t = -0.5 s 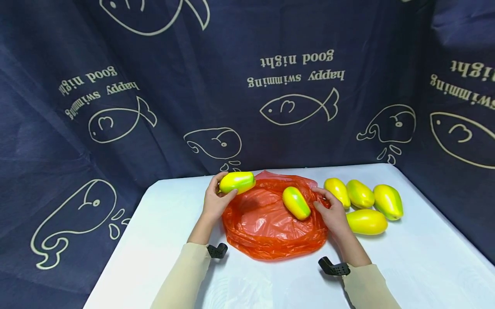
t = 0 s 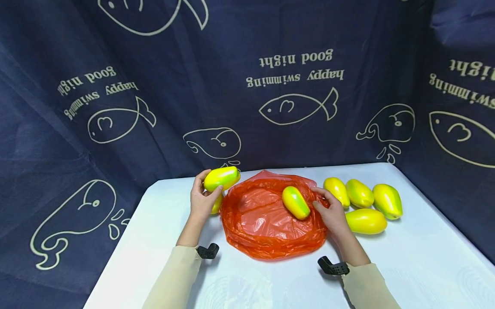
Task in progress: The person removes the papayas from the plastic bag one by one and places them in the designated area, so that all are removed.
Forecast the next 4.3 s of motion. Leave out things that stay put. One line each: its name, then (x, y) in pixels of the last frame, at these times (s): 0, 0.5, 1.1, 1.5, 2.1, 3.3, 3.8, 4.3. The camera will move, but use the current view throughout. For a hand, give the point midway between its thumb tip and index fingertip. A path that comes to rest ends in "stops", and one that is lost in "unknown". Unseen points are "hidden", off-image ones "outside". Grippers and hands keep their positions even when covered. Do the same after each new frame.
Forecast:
yellow-green papaya: (222, 179) (203, 179) (192, 187) (193, 192) (195, 196) (196, 198) stops
left hand: (215, 179) (197, 181) (187, 188) (187, 194) (191, 199) (192, 198) (194, 189) (209, 179)

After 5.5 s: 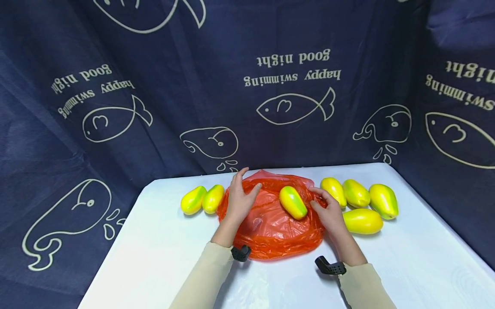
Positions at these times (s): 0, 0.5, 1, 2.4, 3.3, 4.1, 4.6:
yellow-green papaya: (293, 203) (293, 203) (293, 203) (293, 201) (293, 201) (286, 199) (273, 199)
left hand: (254, 176) (271, 183) (285, 188) (294, 200) (294, 201) (287, 198) (273, 198)

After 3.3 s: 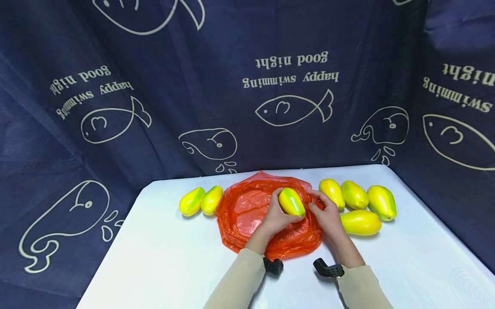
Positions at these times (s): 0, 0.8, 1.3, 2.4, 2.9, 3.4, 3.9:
yellow-green papaya: (292, 203) (285, 201) (272, 200) (231, 201) (213, 207) (200, 212) (195, 217)
left hand: (293, 202) (285, 200) (272, 199) (231, 202) (211, 208) (198, 214) (193, 218)

